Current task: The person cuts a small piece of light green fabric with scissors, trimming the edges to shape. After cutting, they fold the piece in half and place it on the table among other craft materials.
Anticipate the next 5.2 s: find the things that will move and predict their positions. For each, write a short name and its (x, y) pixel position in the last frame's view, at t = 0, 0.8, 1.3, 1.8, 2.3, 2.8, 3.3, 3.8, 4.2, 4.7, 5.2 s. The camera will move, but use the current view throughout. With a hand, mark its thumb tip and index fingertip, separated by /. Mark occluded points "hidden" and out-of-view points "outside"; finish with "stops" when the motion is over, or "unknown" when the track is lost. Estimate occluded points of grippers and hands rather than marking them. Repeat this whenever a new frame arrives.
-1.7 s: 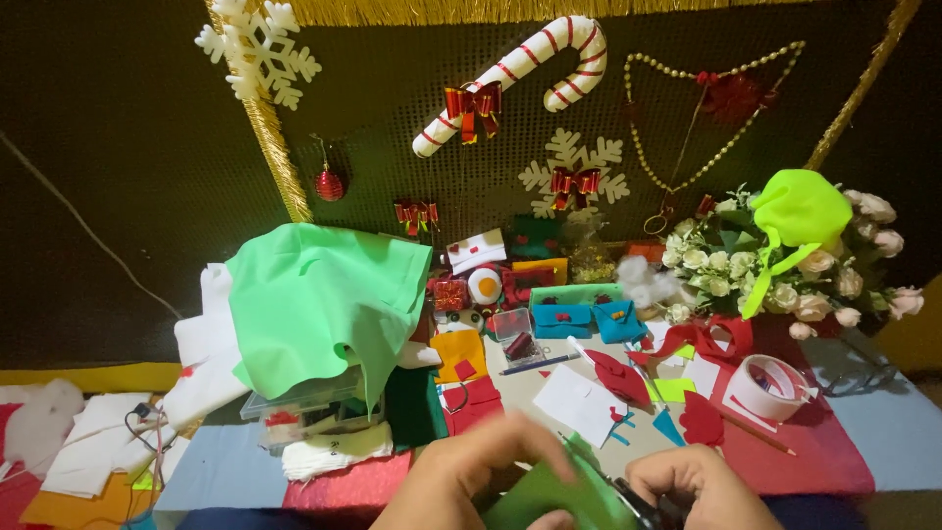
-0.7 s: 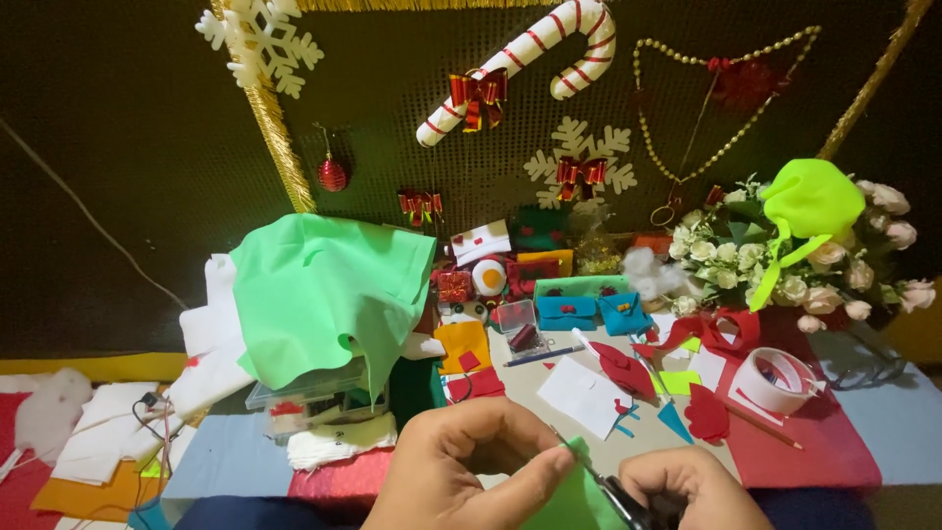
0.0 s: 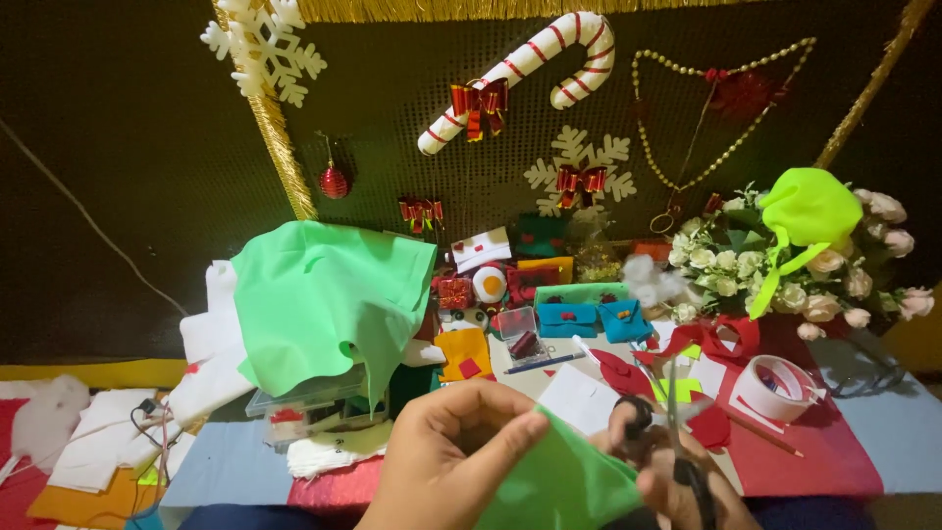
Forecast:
small light green fabric piece: (559, 478) (578, 404) (566, 458) (566, 458) (572, 490) (576, 478) (610, 424) (591, 422) (587, 449) (596, 458) (568, 426)
black-handled scissors: (674, 439) (652, 513) (727, 453) (743, 474) (752, 454) (777, 467) (819, 483) (790, 422) (794, 419) (771, 388) (733, 371)
left hand: (543, 421)/(539, 427) (539, 489)/(561, 390) (512, 471)/(537, 418) (497, 436)/(530, 418) (509, 453)/(541, 448) (532, 470)/(513, 402) (562, 499)/(550, 447) (548, 469)/(559, 399) (552, 488)/(583, 422) (575, 502)/(595, 418) (553, 460)/(538, 333)
right hand: (642, 450)/(639, 436) (596, 477)/(590, 420) (648, 482)/(695, 451) (641, 498)/(701, 444) (646, 478)/(690, 438) (663, 469)/(727, 436) (698, 454)/(739, 430) (680, 458)/(725, 402) (687, 409)/(738, 395) (644, 416)/(715, 366) (623, 416)/(675, 351)

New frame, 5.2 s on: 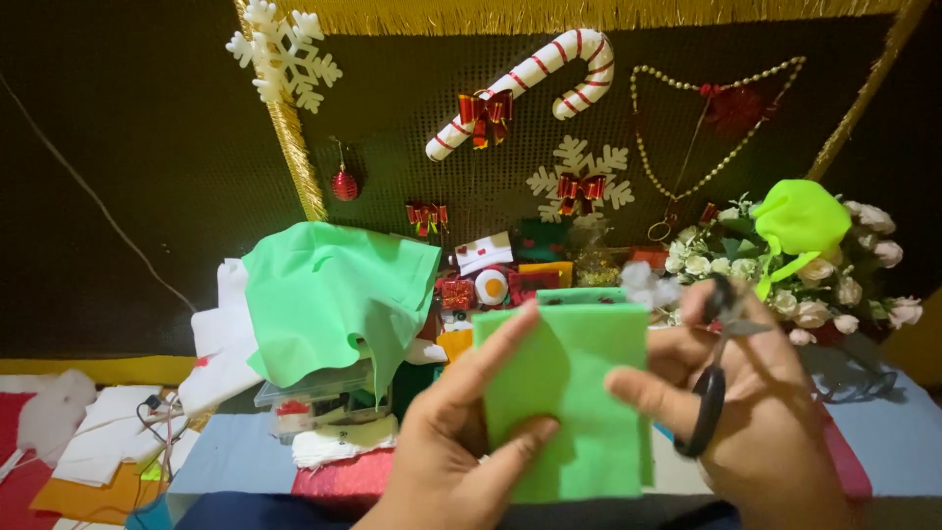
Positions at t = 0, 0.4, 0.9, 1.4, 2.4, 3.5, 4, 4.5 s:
small light green fabric piece: (567, 400) (550, 385) (545, 392) (518, 372) (514, 375) (531, 390) (533, 390) (557, 410)
black-handled scissors: (718, 353) (685, 385) (691, 413) (656, 452) (629, 481) (628, 475) (638, 476) (747, 444)
left hand: (553, 427)/(541, 313) (538, 448)/(523, 296) (532, 444)/(552, 351) (514, 423)/(502, 339) (517, 432)/(508, 351) (527, 436)/(523, 361) (525, 441)/(525, 361) (552, 461)/(554, 382)
right hand: (618, 395)/(666, 336) (600, 438)/(646, 368) (597, 462)/(653, 383) (620, 437)/(622, 452) (617, 523)/(662, 523) (607, 524)/(642, 522) (618, 522)/(663, 523) (606, 452)/(675, 405)

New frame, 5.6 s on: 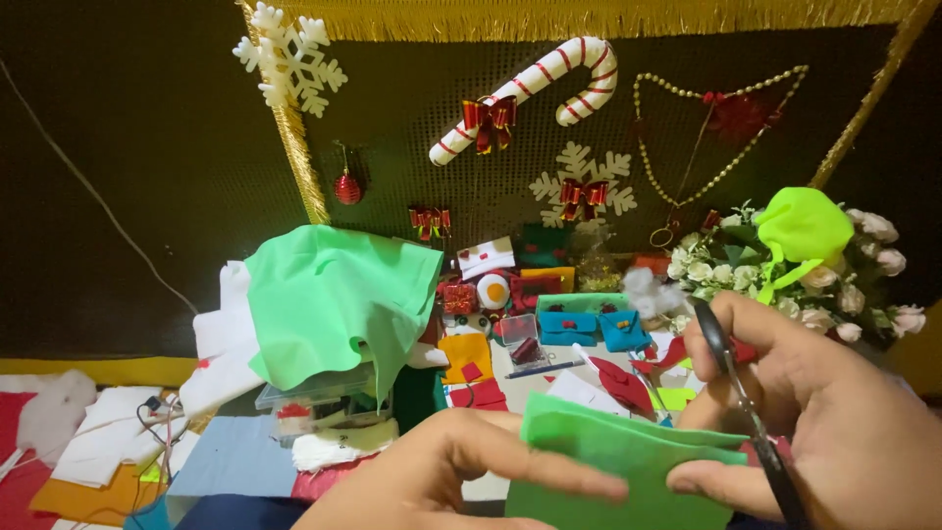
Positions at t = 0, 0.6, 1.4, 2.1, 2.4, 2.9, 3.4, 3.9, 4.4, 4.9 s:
small light green fabric piece: (626, 464) (641, 475) (618, 476) (624, 481) (629, 484) (625, 487) (624, 483) (618, 478) (610, 480) (607, 486)
black-handled scissors: (745, 405) (793, 408) (777, 477) (723, 468) (724, 471) (704, 472) (690, 470) (677, 464) (660, 466) (650, 461)
left hand: outside/(626, 493) (586, 512)/(638, 487) (556, 486)/(605, 471) outside/(614, 464) outside/(616, 470) outside/(616, 480) (577, 529)/(616, 476) (575, 526)/(613, 463) (570, 522)/(609, 465) (569, 528)/(609, 473)
right hand: (666, 479)/(705, 391) (676, 486)/(728, 397) outside/(849, 478) (712, 529)/(808, 455) outside/(820, 458) outside/(772, 459) (691, 526)/(763, 455) (669, 514)/(754, 447) (666, 518)/(734, 441) (640, 514)/(729, 444)

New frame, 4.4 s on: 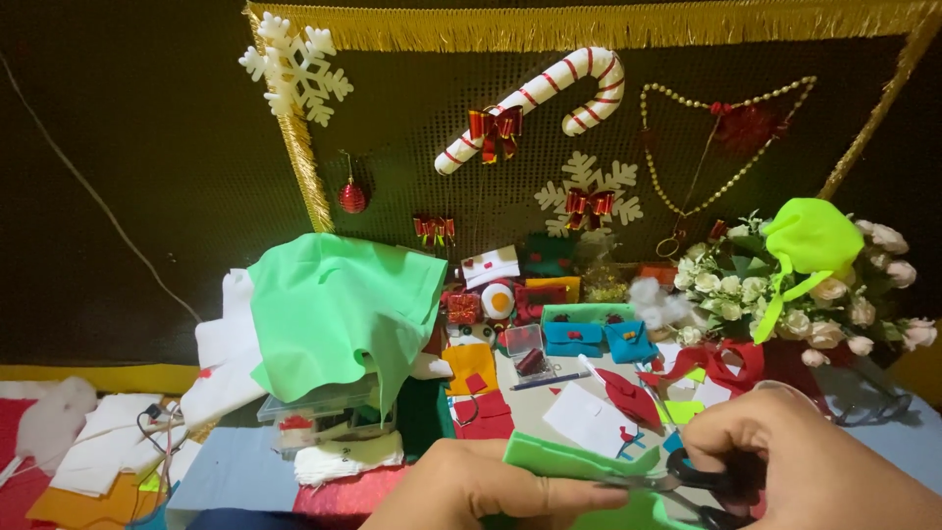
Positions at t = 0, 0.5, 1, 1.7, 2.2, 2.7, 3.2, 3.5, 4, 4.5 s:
small light green fabric piece: (626, 503) (622, 510) (625, 517) (595, 490) (591, 503) (588, 518) (583, 520) (579, 515) (574, 492) (563, 492)
black-handled scissors: (671, 483) (661, 479) (663, 477) (664, 465) (661, 468) (652, 480) (653, 483) (645, 479) (634, 474) (622, 476)
left hand: outside/(624, 488) outside/(624, 496) outside/(634, 500) outside/(631, 529) (539, 486)/(573, 449) (541, 502)/(574, 461) (538, 489)/(570, 454) (537, 490)/(571, 450) (538, 476)/(545, 405) (545, 456)/(546, 459)
right hand: outside/(747, 458) outside/(743, 462) (666, 521)/(746, 459) (649, 525)/(734, 463) (630, 528)/(737, 465) outside/(727, 472) outside/(730, 475) outside/(715, 480) (614, 525)/(700, 476) (630, 528)/(673, 484)

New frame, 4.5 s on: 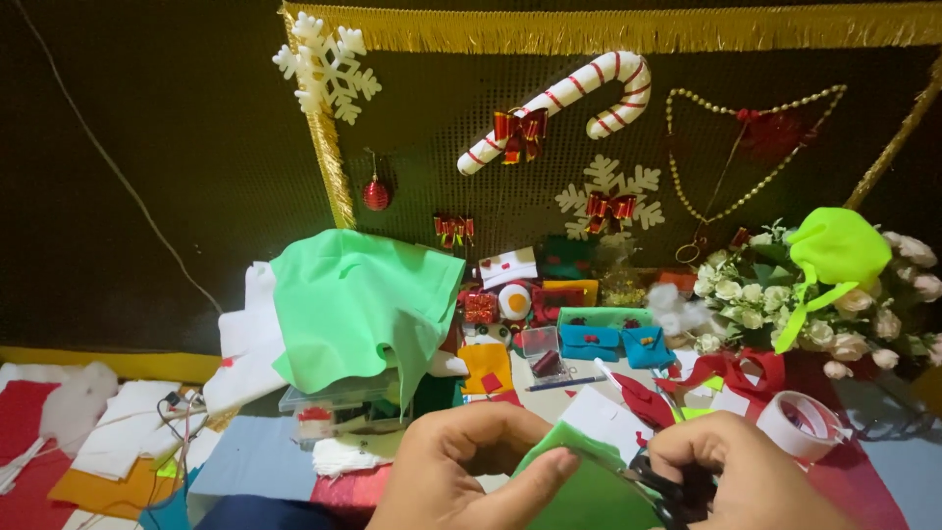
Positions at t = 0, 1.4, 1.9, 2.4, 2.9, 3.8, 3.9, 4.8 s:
small light green fabric piece: (589, 489) (567, 488) (565, 468) (588, 451) (586, 464) (589, 466) (588, 473) (599, 475)
black-handled scissors: (642, 478) (619, 472) (678, 445) (706, 440) (715, 439) (761, 450) (768, 459) (801, 488)
left hand: (572, 453)/(571, 456) (569, 447)/(555, 459) (531, 398)/(537, 371) (496, 375)/(489, 346) (551, 428)/(564, 427) (529, 422)/(540, 414) (529, 427)/(541, 418) (530, 447)/(548, 439)
right hand: outside/(694, 488) (586, 521)/(673, 494) (609, 476)/(651, 423) (635, 461)/(678, 421) (634, 454)/(676, 422) (652, 442)/(710, 421) (659, 449)/(711, 424) (678, 471)/(727, 431)

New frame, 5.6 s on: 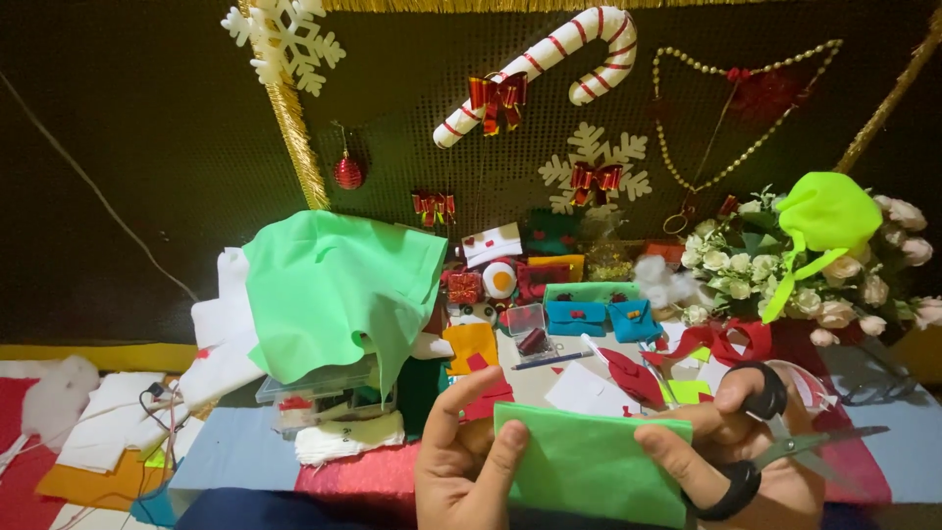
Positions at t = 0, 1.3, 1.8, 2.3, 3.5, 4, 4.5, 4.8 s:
small light green fabric piece: (592, 464) (588, 452) (569, 427) (580, 442) (300, 402) (295, 419) stops
black-handled scissors: (780, 445) (762, 421) (686, 436) (710, 425) (600, 396) (594, 389) stops
thin light green fabric scrap: (445, 434) (445, 434) (445, 434) (445, 434) (445, 434) (445, 434) (453, 429) (520, 403)
left hand: (520, 419)/(496, 368) (535, 450)/(585, 417) (543, 448)/(558, 359) (550, 468)/(566, 376) (290, 432)/(270, 386) (283, 436)/(274, 401) stops
right hand: (644, 434)/(709, 397) (642, 434)/(696, 398) (614, 487)/(651, 366) (620, 447)/(673, 407) (595, 416)/(622, 408) (486, 465)/(464, 435) (460, 451)/(443, 419) (546, 417)/(532, 403)

